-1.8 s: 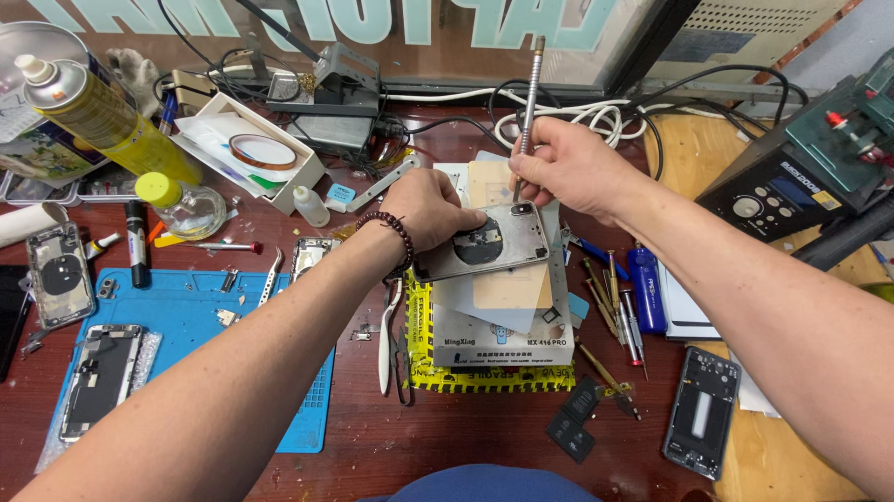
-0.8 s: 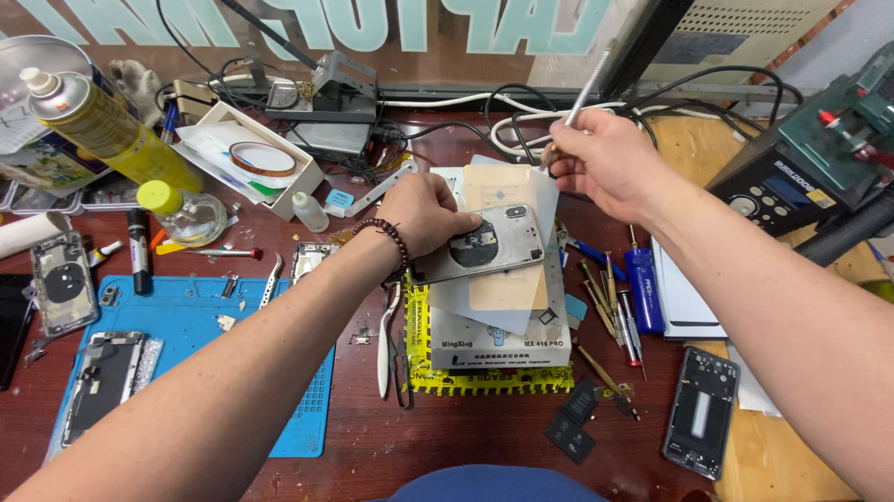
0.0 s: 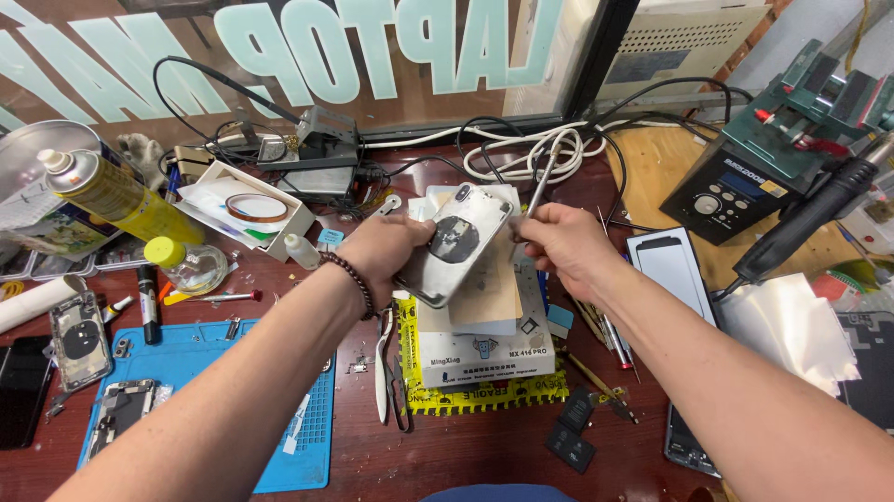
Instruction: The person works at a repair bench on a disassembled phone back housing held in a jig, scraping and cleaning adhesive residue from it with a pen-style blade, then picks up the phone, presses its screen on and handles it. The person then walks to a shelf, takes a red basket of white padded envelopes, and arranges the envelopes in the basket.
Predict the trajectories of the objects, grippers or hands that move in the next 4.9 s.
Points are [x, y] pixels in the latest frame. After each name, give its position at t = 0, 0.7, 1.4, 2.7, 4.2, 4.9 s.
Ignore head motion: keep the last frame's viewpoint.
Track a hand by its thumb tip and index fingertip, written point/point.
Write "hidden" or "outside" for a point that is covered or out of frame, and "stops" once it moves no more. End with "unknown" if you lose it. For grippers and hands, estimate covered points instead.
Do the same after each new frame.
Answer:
silver phone back housing with black coil: [455, 243] [468, 258] stops
silver pen-style blade: [536, 195] [580, 273] hidden hidden hidden hidden
small white cleaning tissue: hidden hidden [392, 272] [334, 226] [179, 115] [501, 206]
left hand: [436, 225]/[438, 235] [417, 256]/[407, 245] [397, 299]/[391, 299] [316, 223]/[311, 212] [237, 239]/[176, 211] [492, 257]/[438, 199]
right hand: [516, 223]/[519, 228] [580, 285]/[579, 290] [580, 260]/[581, 249] [322, 225]/[322, 217] [160, 101]/[162, 91] [493, 209]/[493, 202]

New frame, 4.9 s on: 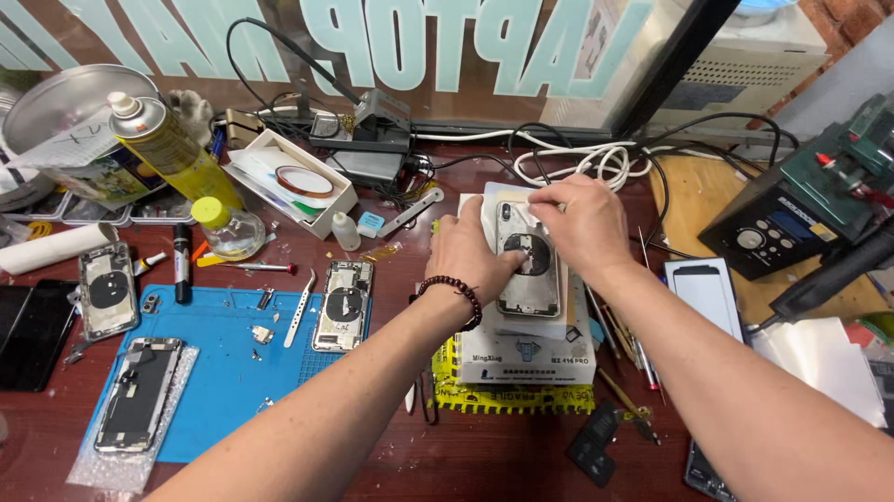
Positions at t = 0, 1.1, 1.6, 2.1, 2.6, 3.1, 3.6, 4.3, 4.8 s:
small white cleaning tissue: [535, 213] hidden [513, 307] [515, 295] [534, 280] [511, 270] [541, 198] [520, 244] [475, 216]
left hand: [524, 263]/[477, 198] [517, 340]/[485, 224] [460, 274]/[475, 213] [477, 271]/[470, 202] [475, 270]/[459, 209] [483, 285]/[455, 220] [503, 266]/[449, 214] [498, 251]/[459, 221] [503, 253]/[457, 209]
right hand: [531, 215]/[531, 208] [505, 277]/[500, 274] [516, 295]/[511, 290] [512, 291]/[509, 288] [546, 282]/[544, 279] [507, 251]/[505, 246] [542, 185]/[542, 184] [534, 248]/[530, 240] [499, 202]/[499, 198]

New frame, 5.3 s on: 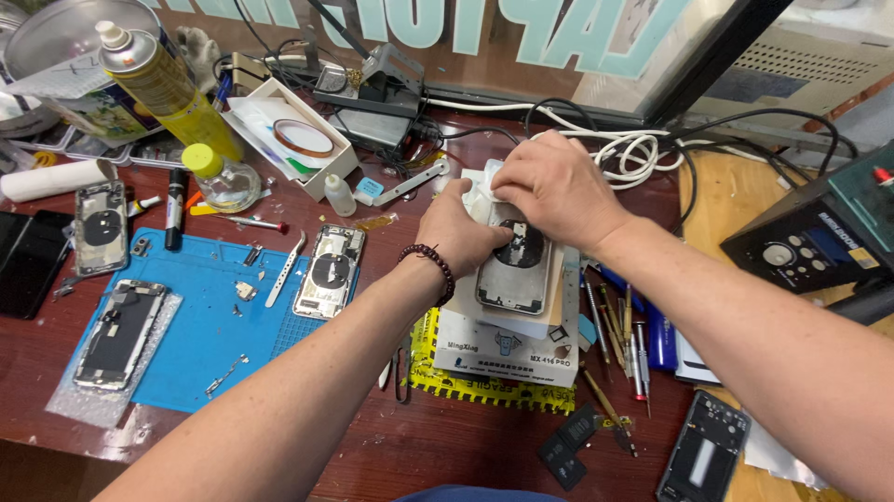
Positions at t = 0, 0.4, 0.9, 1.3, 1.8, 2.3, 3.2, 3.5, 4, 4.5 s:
small white cleaning tissue: [485, 188] [490, 184] [500, 181] [524, 178] [530, 180] [518, 205] [512, 254] [524, 270] [535, 223] [545, 182]
left hand: [510, 237]/[466, 183] [508, 235]/[465, 183] [508, 235]/[457, 177] [507, 233]/[458, 177] [503, 231]/[456, 175] [504, 227]/[457, 174] [441, 232]/[455, 208] [446, 244]/[457, 219] [502, 275]/[475, 224] [511, 293]/[517, 214]
right hand: [499, 200]/[500, 197] [514, 184]/[513, 182] [515, 198]/[514, 192] [539, 193]/[538, 187] [538, 186]/[542, 183] [529, 213]/[532, 203] [520, 270]/[518, 264] [534, 282]/[530, 275] [500, 211]/[503, 209] [537, 162]/[536, 161]

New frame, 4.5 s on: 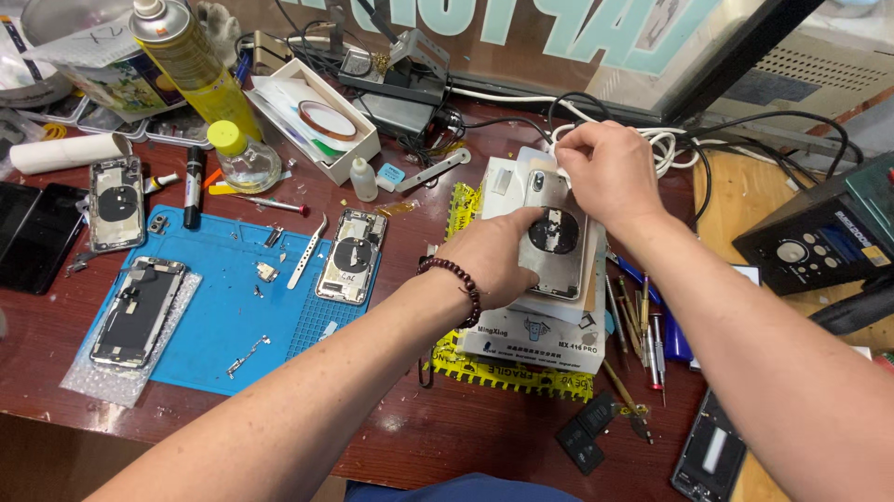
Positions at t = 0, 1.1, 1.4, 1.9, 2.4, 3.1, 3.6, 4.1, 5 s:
silver pen-style blade: hidden hidden hidden hidden [650, 250] [624, 158] [629, 169] [626, 177] [628, 179]
small white cleaning tissue: [563, 174] [482, 215] [457, 235] hidden hidden hidden hidden [517, 204] [517, 203]
left hand: [528, 282]/[536, 205] [482, 187]/[485, 186] [483, 192]/[480, 196] [479, 207]/[473, 215] [504, 210]/[504, 218] [537, 206]/[537, 223] [542, 213]/[523, 211] [540, 225]/[525, 204] [537, 227]/[526, 205]
right hand: [556, 155]/[555, 153] [669, 254]/[667, 254] [604, 298]/[610, 296] [586, 300]/[591, 293] [646, 245]/[658, 240] [604, 150]/[591, 163] [575, 173]/[580, 178] [567, 185]/[573, 184] [568, 187]/[572, 186]

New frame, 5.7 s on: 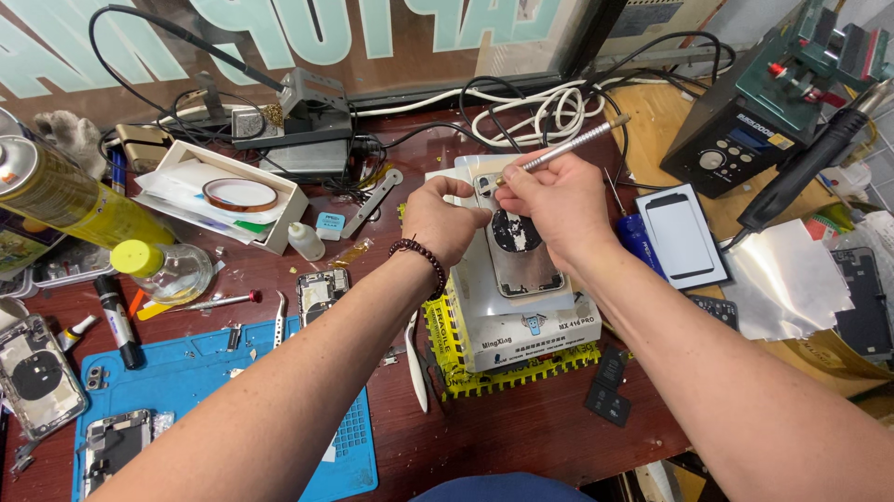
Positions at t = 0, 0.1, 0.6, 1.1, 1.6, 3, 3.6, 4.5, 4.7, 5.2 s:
silver pen-style blade: [560, 151] [560, 151] [555, 145] [557, 146] [556, 150] [563, 157] [561, 152] [559, 153] [558, 152] [580, 160]
small white cleaning tissue: [462, 201] [463, 201] [463, 200] [463, 201] [462, 202] [461, 201] [463, 202] [461, 202] [459, 202] [470, 183]
left hand: [489, 216]/[469, 198] [490, 218]/[469, 198] [489, 217]/[468, 198] [489, 217]/[468, 199] [487, 218]/[467, 200] [488, 216]/[468, 199] [486, 217]/[467, 200] [486, 218]/[467, 199] [483, 216]/[462, 201] [463, 182]/[455, 184]
right hand: [509, 171]/[510, 168] [509, 172]/[510, 168] [506, 167]/[507, 164] [505, 169]/[507, 166] [510, 164]/[510, 165] [509, 176]/[510, 172] [507, 175]/[508, 170] [508, 175]/[506, 169] [511, 167]/[509, 163] [530, 159]/[529, 157]

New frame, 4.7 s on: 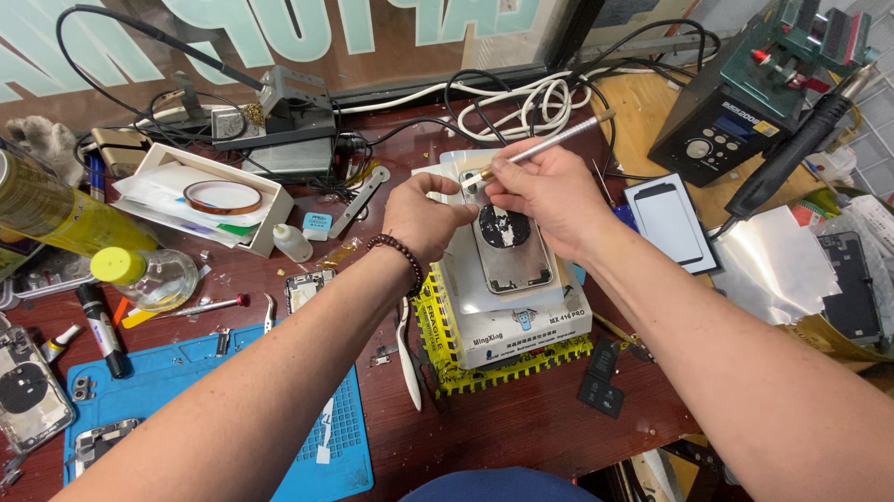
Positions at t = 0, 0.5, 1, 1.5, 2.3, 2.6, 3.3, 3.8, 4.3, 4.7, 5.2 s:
silver pen-style blade: [546, 145] [568, 152] [559, 159] [546, 156] [540, 156] [541, 156] [544, 154] [554, 123] [538, 149] [546, 155] [534, 150]
small white cleaning tissue: [448, 198] [459, 178] [465, 201] [455, 211] [452, 194] [454, 192] [456, 194] [422, 232] [431, 204] [430, 200] [425, 198]
left hand: [473, 211]/[451, 197] [451, 178]/[444, 179] [451, 202]/[447, 209] [442, 211]/[437, 218] [439, 199]/[435, 205] [440, 196]/[436, 204] [445, 198]/[439, 204] [416, 227]/[407, 217] [452, 203]/[444, 206] [456, 208]/[450, 177] [451, 207]/[444, 177]
right hand: [499, 161]/[497, 158] [518, 153]/[517, 150] [506, 158]/[505, 157] [494, 159]/[493, 158] [492, 158]/[490, 159] [493, 159]/[490, 158] [497, 156]/[495, 156] [506, 140]/[510, 136] [495, 171]/[497, 167] [497, 172]/[498, 165] [485, 168]/[486, 162]

